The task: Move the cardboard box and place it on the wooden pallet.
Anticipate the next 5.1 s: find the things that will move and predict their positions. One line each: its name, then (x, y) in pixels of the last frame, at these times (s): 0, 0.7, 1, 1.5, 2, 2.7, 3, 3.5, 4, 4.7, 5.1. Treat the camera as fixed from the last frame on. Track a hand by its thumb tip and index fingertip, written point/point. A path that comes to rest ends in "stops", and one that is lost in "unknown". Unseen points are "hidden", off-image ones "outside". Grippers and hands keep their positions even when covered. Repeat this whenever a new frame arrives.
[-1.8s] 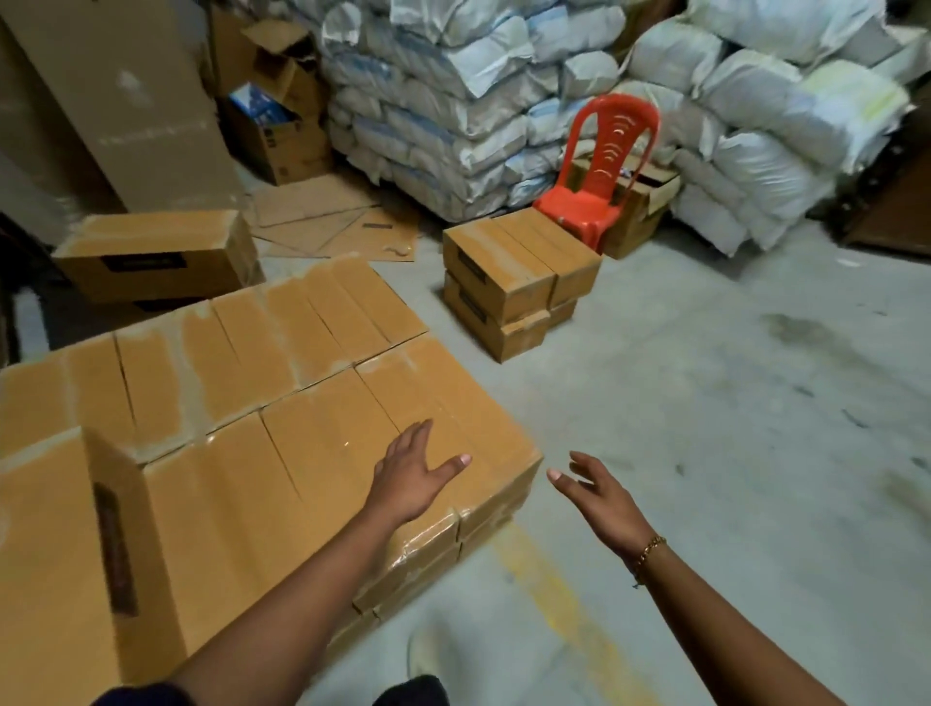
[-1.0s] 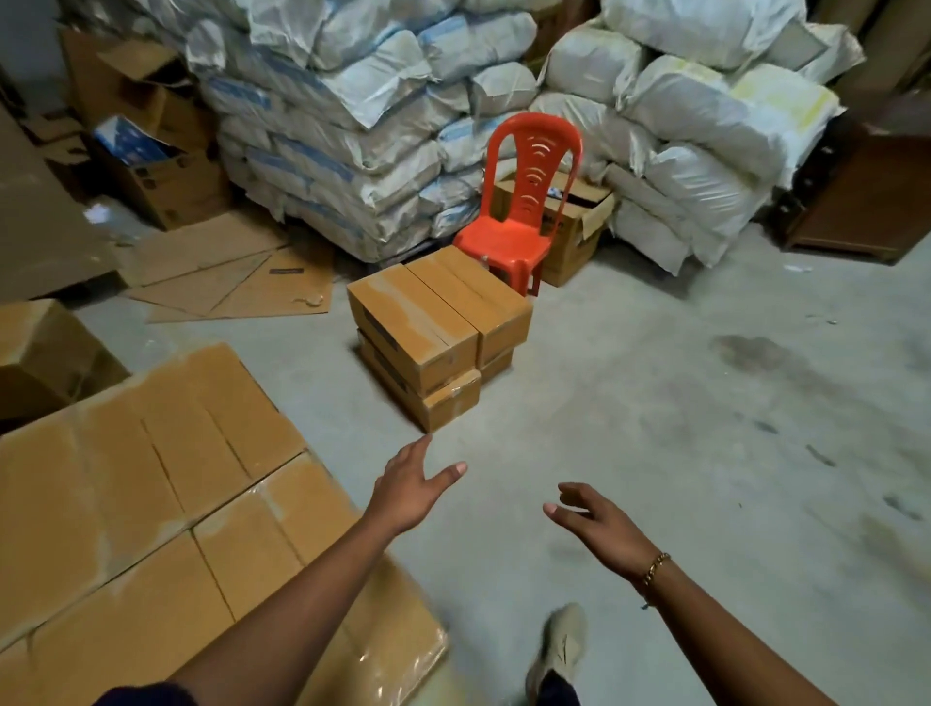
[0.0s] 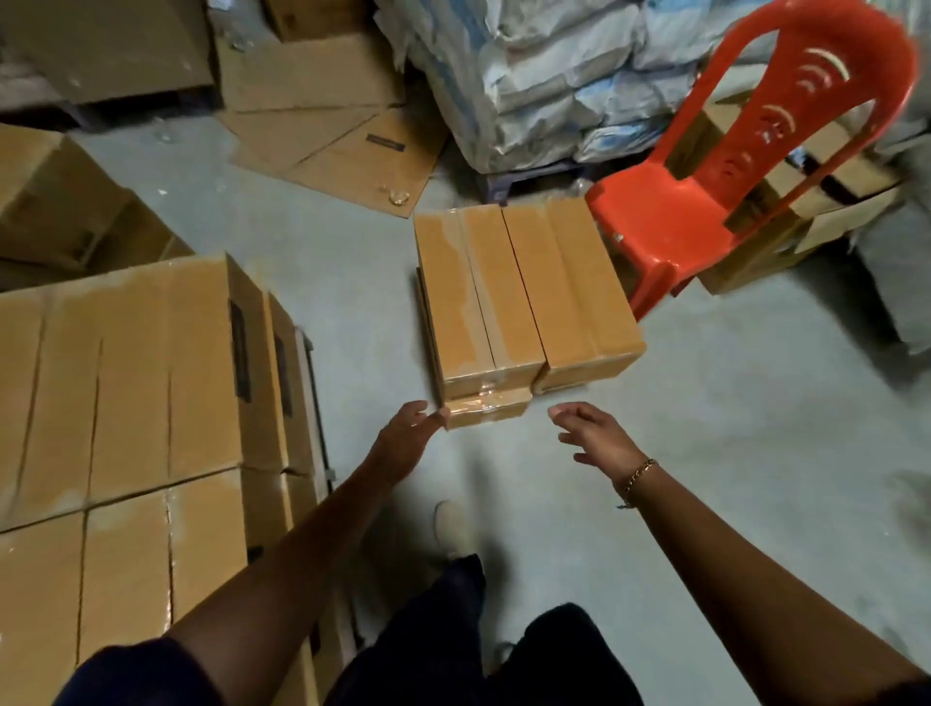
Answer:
brown cardboard box with wide pale tape marks: (477, 296) (475, 294) (474, 300) (461, 301) (463, 284) (373, 306) (272, 450) outside outside outside outside
left hand: (444, 408)/(428, 404) (471, 320)/(440, 335) (469, 326)/(430, 338) (441, 347)/(415, 352) (437, 322)/(419, 334) (325, 434)/(293, 426) (223, 683)/(168, 683) outside outside outside outside
right hand: (553, 413)/(552, 417) (518, 320)/(526, 324) (513, 316)/(530, 320) (502, 327)/(523, 320) (504, 313)/(526, 308) (454, 370)/(470, 343) (370, 528)/(390, 483) outside outside outside outside

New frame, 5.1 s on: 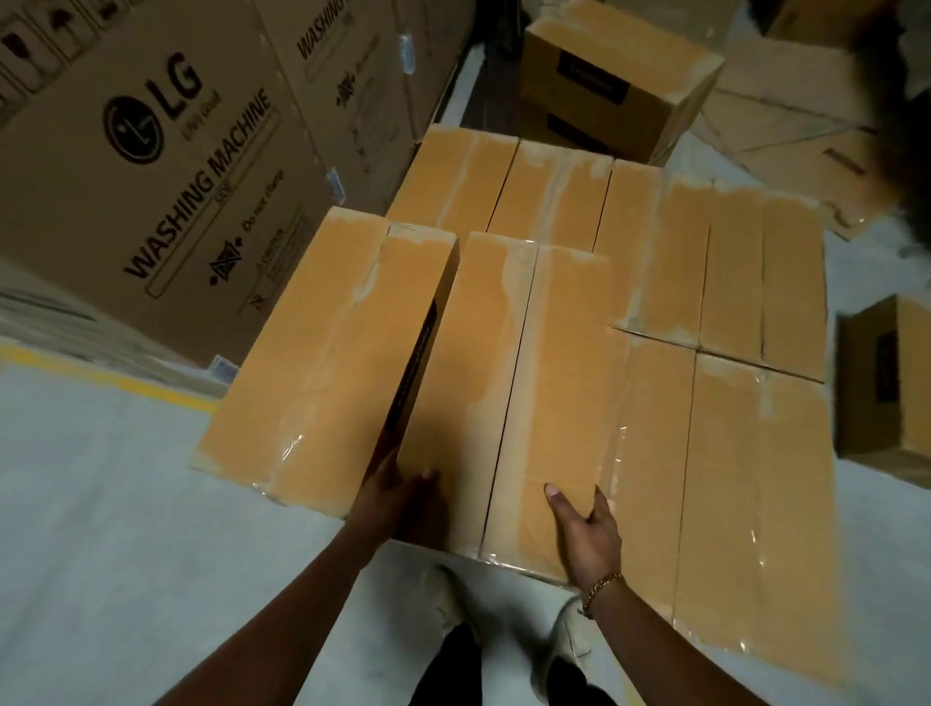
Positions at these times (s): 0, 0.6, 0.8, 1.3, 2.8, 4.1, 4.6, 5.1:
brown cardboard box with wide pale tape marks: (514, 396) (508, 404) (507, 403) (493, 396) (458, 375) stops
left hand: (437, 467)/(422, 450) (411, 506)/(396, 504) (409, 508)/(401, 530) (383, 493)/(376, 510) (540, 498)/(474, 441) outside outside outside
right hand: (550, 484)/(582, 480) (525, 497)/(572, 493) (515, 488)/(554, 485) (502, 488)/(540, 482) (700, 601)/(745, 548) outside outside outside

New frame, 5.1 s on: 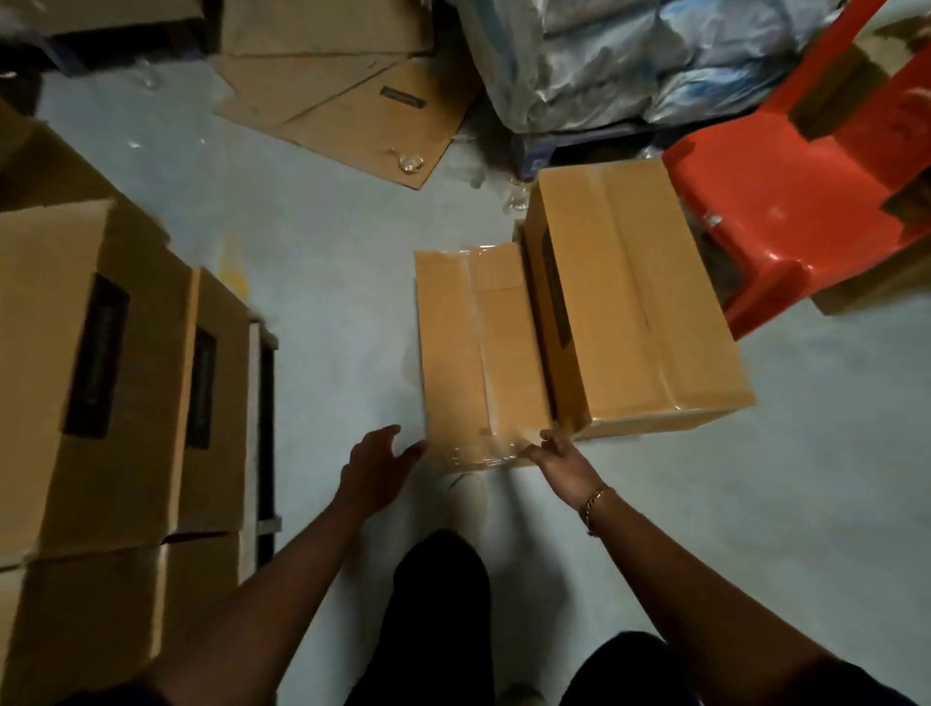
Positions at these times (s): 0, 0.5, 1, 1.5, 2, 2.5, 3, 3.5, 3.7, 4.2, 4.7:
brown cardboard box with cut flap: (480, 355) (481, 357) (470, 357) (435, 280) (303, 285) outside outside outside outside outside outside
left hand: (424, 441)/(397, 428) (454, 420)/(431, 418) (441, 414)/(422, 412) (398, 369)/(369, 359) outside unknown
right hand: (520, 445)/(536, 435) (501, 427)/(542, 408) (499, 416)/(518, 408) (484, 370)/(504, 348) (405, 557)/(445, 449) unknown

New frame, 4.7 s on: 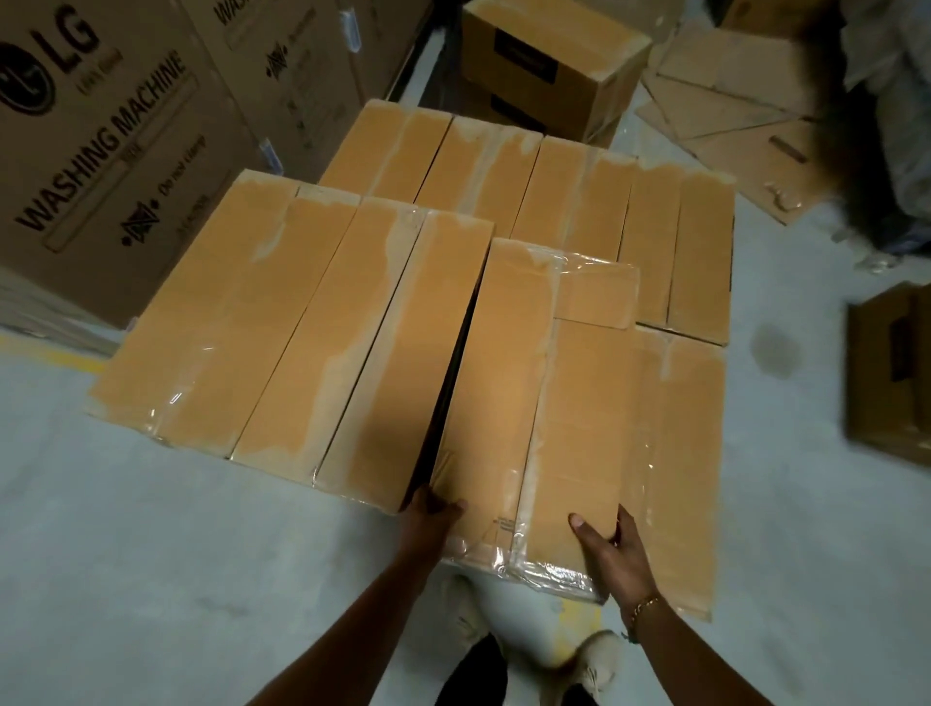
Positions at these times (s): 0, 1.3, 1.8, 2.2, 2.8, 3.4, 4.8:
brown cardboard box with cut flap: (538, 408) (532, 385) (523, 387) stops
left hand: (462, 510)/(441, 485) (441, 494)/(431, 508) (421, 495)/(355, 498) (655, 537)/(579, 481) outside outside outside
right hand: (570, 513)/(602, 497) (564, 496)/(603, 508) (606, 500)/(630, 491) (817, 589)/(820, 538) outside outside outside

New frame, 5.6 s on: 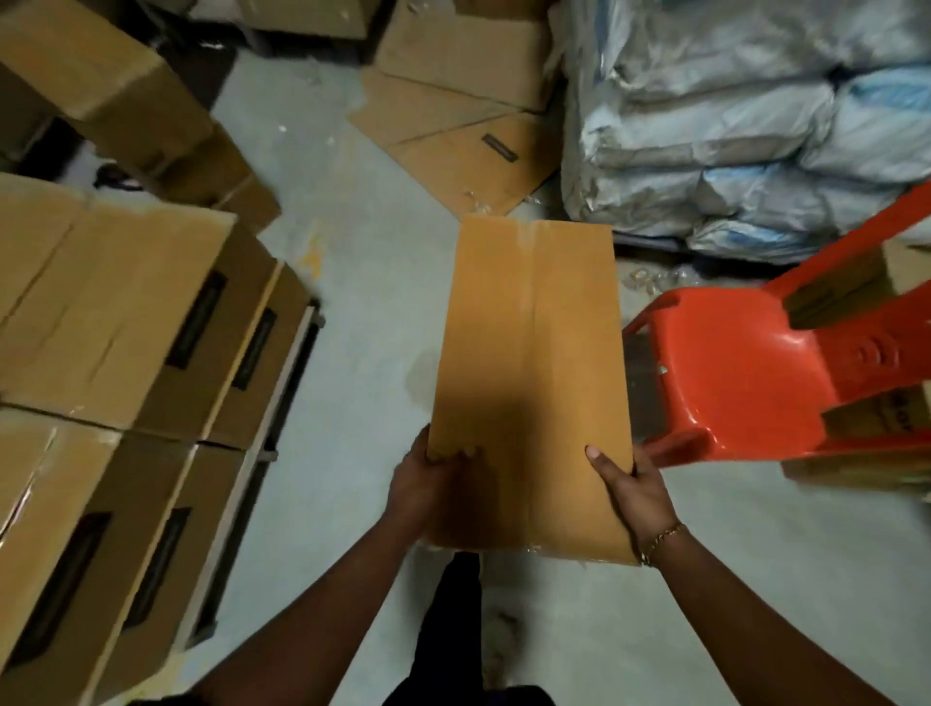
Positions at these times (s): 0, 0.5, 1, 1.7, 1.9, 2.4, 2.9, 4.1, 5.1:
brown cardboard box with clear tape: (531, 386) (393, 431) (195, 510) (119, 511) (125, 510) (134, 519) (159, 514) (173, 481) (109, 451)
left hand: (471, 443)/(450, 425) (221, 644)/(194, 604) outside outside outside outside outside outside outside
right hand: (588, 450)/(601, 437) (400, 567)/(449, 499) outside/(90, 661) outside outside outside outside outside outside

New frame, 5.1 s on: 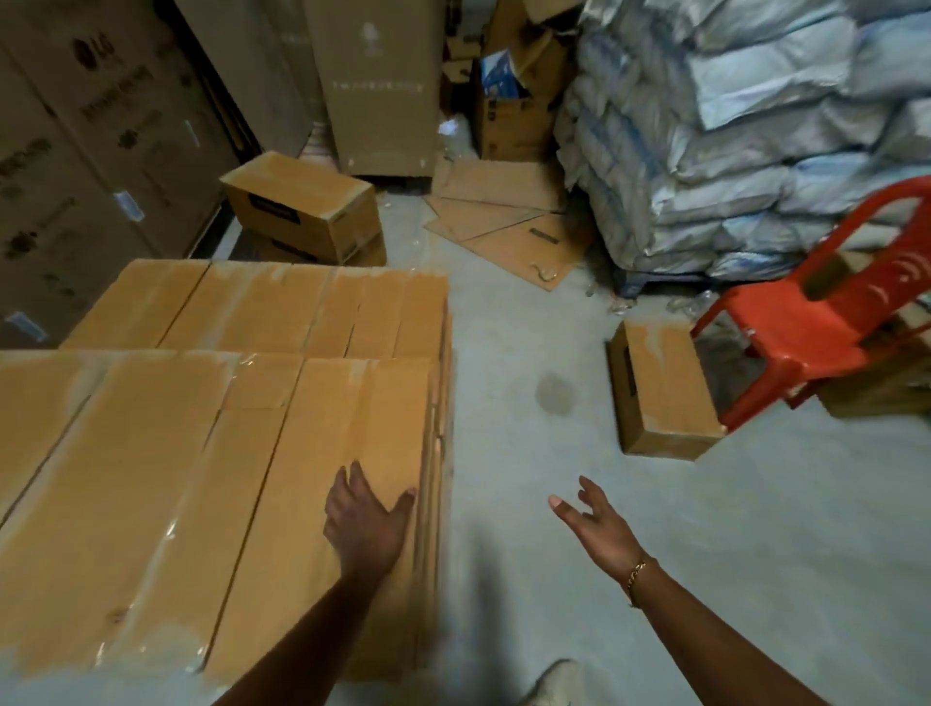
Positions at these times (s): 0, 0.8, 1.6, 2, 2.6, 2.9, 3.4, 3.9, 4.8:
brown cardboard box with pale torn patch: (665, 386) (665, 386) (665, 386) (664, 385) (672, 350) (697, 314) (640, 266) (537, 223) (384, 198)
left hand: (410, 489)/(351, 465) (696, 381)/(653, 372) (689, 365)/(659, 370) (658, 401)/(647, 403) (681, 359)/(654, 359) (715, 317)/(681, 317) (676, 257)/(628, 274) (573, 212)/(544, 234) (419, 177)/(408, 201)
right hand: (551, 499)/(578, 477) (819, 397)/(822, 403) (733, 378)/(738, 386) (702, 403)/(704, 410) (719, 369)/(718, 374) (761, 330)/(755, 341) (718, 254)/(705, 270) (602, 186)/(594, 205) (416, 149)/(413, 162)

